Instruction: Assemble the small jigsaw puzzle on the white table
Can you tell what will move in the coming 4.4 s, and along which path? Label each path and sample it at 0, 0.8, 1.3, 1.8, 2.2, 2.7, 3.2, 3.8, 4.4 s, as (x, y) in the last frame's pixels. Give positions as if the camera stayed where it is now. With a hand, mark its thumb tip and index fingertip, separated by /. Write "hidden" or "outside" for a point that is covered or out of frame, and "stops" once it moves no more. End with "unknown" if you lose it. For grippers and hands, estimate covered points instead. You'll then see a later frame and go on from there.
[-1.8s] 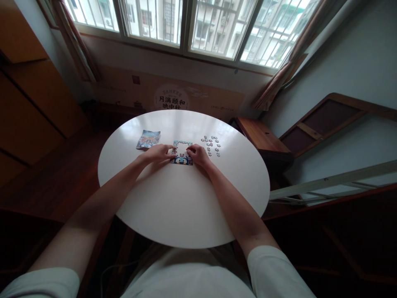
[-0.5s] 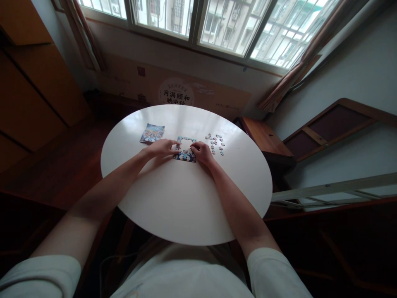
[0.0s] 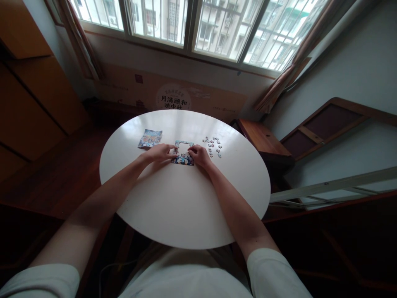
right hand: (190, 151)/(187, 151) (189, 151)/(186, 151) (189, 151)/(187, 151) (189, 151)/(187, 151) (189, 151)/(186, 151) (191, 145)/(191, 145) (193, 144)/(194, 144) (191, 148)/(191, 147) (190, 154)/(186, 153)

